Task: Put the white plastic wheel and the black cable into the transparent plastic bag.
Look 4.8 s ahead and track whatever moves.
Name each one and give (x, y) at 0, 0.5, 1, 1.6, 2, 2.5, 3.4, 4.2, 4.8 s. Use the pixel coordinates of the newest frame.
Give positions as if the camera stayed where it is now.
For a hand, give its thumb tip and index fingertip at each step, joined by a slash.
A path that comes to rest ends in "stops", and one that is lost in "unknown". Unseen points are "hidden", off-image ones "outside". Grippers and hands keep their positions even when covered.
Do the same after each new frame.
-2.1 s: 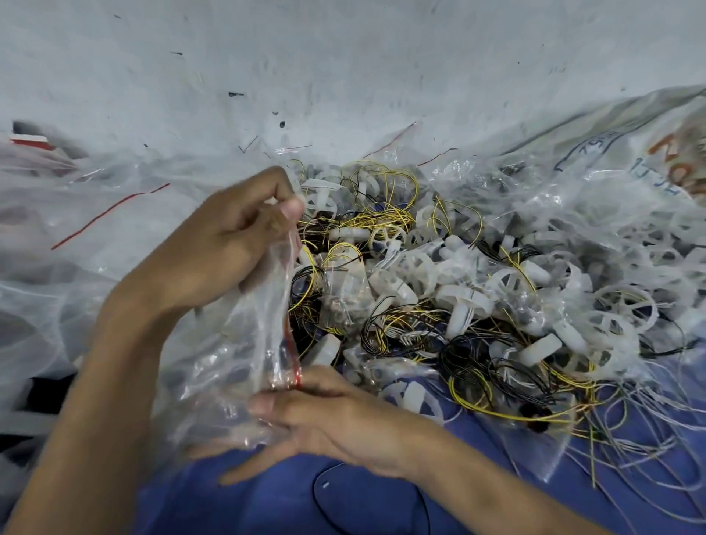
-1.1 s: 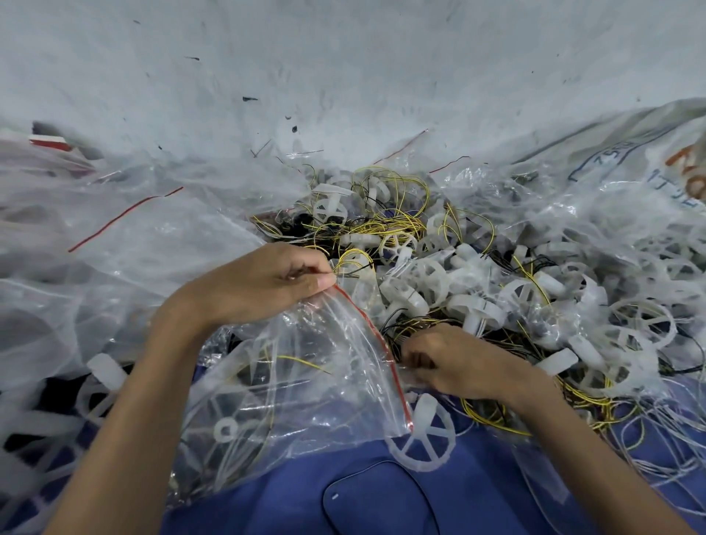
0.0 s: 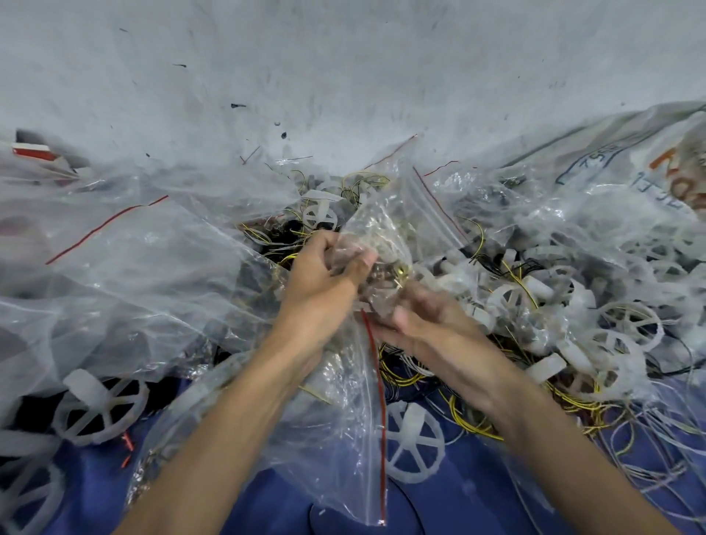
large clear zip bag with wheels and cables: (292, 419) (297, 426) (298, 423) (299, 422) (293, 420) (317, 389) (318, 392) (413, 427) (390, 423)
small clear bag of metal hardware: (399, 240) (408, 267) (430, 271) (424, 270) (439, 275) (456, 261) (438, 282) (424, 375) (395, 383)
left hand: (374, 248)/(363, 247) (383, 297)/(381, 284) (409, 280)/(393, 262) (392, 294)/(389, 272) (376, 355)/(373, 352) (367, 267)/(376, 272) (360, 232)/(351, 243) (401, 267)/(387, 277) (381, 267)/(370, 275)
right hand: (387, 304)/(367, 289) (389, 300)/(377, 301) (400, 293)/(395, 289) (406, 285)/(381, 290) (416, 307)/(409, 305) (421, 303)/(402, 292) (392, 316)/(364, 309) (433, 330)/(420, 345) (421, 339)/(428, 346)

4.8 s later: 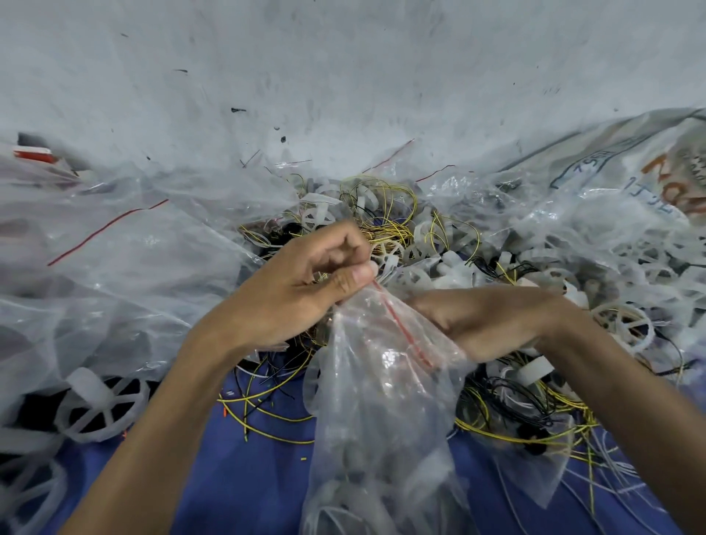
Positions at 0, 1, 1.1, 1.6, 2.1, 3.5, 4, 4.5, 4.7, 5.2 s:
large clear zip bag with wheels and cables: (386, 419) (389, 401) (384, 397) (375, 388) (366, 354) (343, 343) (381, 425) (407, 373) (395, 370) (392, 368)
small clear bag of metal hardware: (392, 381) (389, 357) (384, 358) (380, 343) (375, 327) (354, 321) (381, 337) (407, 351) (402, 345) (400, 347)
left hand: (378, 267)/(367, 276) (341, 280)/(325, 293) (342, 260)/(324, 276) (405, 215)/(413, 208) (354, 256)/(358, 264) (301, 223)/(295, 243) (503, 297)/(514, 297) (369, 262)/(368, 257) (364, 244)/(368, 255) (349, 245)/(346, 249)
right hand: (416, 338)/(424, 345) (437, 286)/(441, 291) (429, 291)/(445, 281) (377, 286)/(353, 278) (442, 246)/(413, 262) (424, 249)/(420, 266) unknown

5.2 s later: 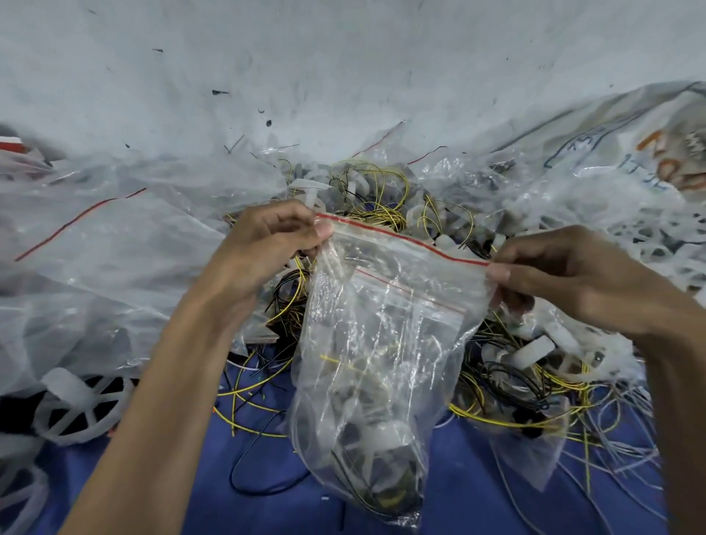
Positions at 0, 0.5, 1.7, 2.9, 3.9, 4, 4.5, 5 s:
large clear zip bag with wheels and cables: (384, 359) (379, 359) (381, 360) (385, 364) (382, 376) (382, 362) (374, 351) (434, 267)
small clear bag of metal hardware: (392, 336) (390, 333) (392, 334) (399, 336) (397, 340) (396, 336) (383, 331) (435, 251)
left hand: (336, 230)/(333, 235) (344, 229)/(345, 240) (369, 240)/(373, 233) (391, 250)/(397, 247) (394, 251)/(389, 255) (382, 242)/(383, 241) (347, 228)/(357, 230) (370, 144)/(356, 106)
right hand: (487, 267)/(488, 295) (487, 265)/(484, 285) (455, 266)/(456, 279) (432, 262)/(425, 267) (404, 253)/(411, 259) (417, 254)/(417, 254) (411, 250)/(419, 238) (455, 244)/(446, 305)

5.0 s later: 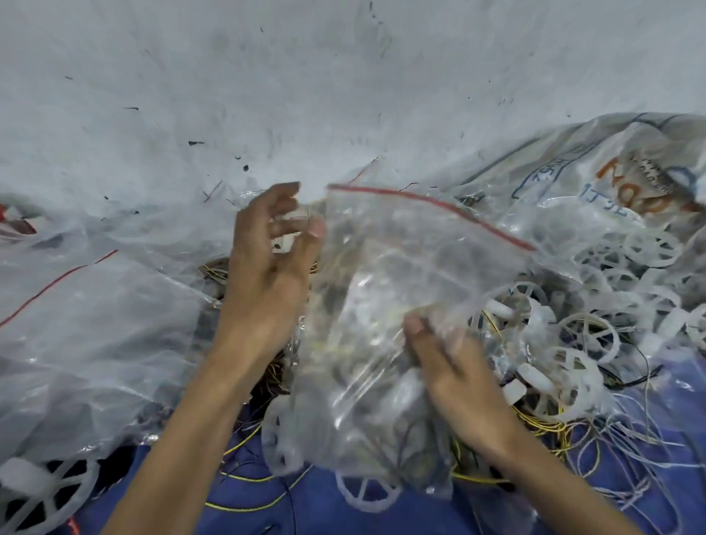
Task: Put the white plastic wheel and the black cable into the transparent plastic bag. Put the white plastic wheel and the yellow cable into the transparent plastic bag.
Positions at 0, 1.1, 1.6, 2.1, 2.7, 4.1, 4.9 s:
large clear zip bag with wheels and cables: (392, 331) (464, 233) stops
large clear zip bag with red seal: (94, 342) (133, 337) (266, 315) (258, 458) (213, 504) hidden (221, 433)
white plastic spoked wheel: hidden (356, 342) (356, 342) (356, 342) (356, 342) (385, 318) hidden
left hand: (318, 223)/(304, 186) (152, 349)/(158, 343) (244, 313)/(261, 323) (246, 429)/(249, 404) (250, 394)/(266, 394) unknown
right hand: (408, 311)/(408, 366) (480, 229)/(499, 205) (332, 234)/(302, 230) (325, 382)/(313, 393) (300, 407)/(294, 426) (378, 321)/(390, 298) (306, 424)/(318, 431)

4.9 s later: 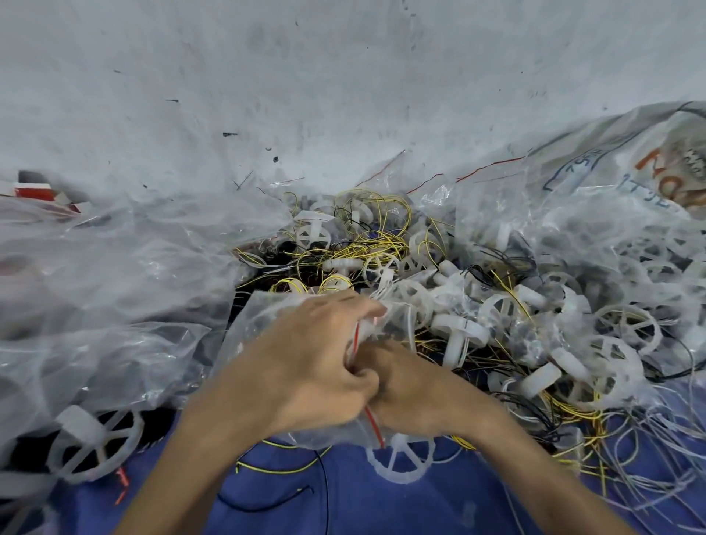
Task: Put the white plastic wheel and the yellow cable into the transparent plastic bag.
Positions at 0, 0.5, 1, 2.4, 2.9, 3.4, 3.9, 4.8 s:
large clear zip bag with red seal: (281, 359) (305, 418) (289, 452) (302, 433) (303, 431) (307, 419) (307, 405) (311, 407)
white plastic spoked wheel: hidden hidden (248, 476) (252, 472) (252, 473) (258, 466) (265, 449) (264, 458)
white plastic spoked wheel: (459, 332) (459, 332) (459, 332) (458, 326) (431, 286) (405, 277) (374, 297) (376, 347)
left hand: (381, 357)/(412, 290) (390, 377)/(434, 307) (365, 361)/(392, 334) (364, 349)/(380, 310) (361, 343)/(376, 304) (350, 322)/(362, 283) (358, 314)/(365, 262) (362, 308)/(377, 300)

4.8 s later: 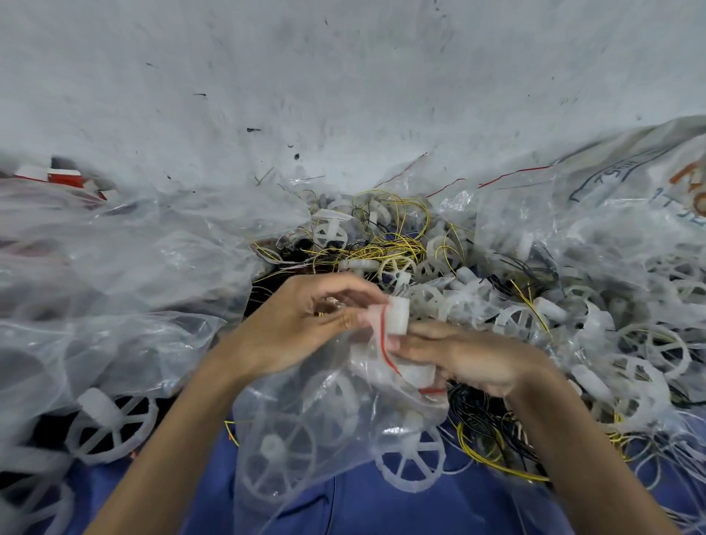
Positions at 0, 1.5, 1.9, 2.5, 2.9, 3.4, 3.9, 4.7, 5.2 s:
large clear zip bag with red seal: (325, 408) (302, 430) (302, 415) (303, 421) (305, 416) (298, 409) (274, 442) (313, 427) (312, 435)
white plastic spoked wheel: (277, 456) (243, 449) (241, 450) (241, 455) (238, 455) (243, 456) (215, 498) (263, 491) (261, 491)
white plastic spoked wheel: (395, 353) hidden (275, 409) (268, 414) (261, 413) (268, 405) (210, 456) (247, 435) (252, 435)
coiled white cable: (438, 390) (438, 390) (434, 379) (431, 369) (445, 329) (448, 308) (388, 379) (374, 356) (343, 389)
left hand: (382, 312)/(397, 305) (371, 382)/(371, 383) (359, 360)/(373, 327) (355, 371)/(368, 320) (348, 367)/(368, 332) (334, 345)/(334, 349) (322, 306)/(294, 329) (345, 346)/(352, 348) (358, 341)/(357, 353)

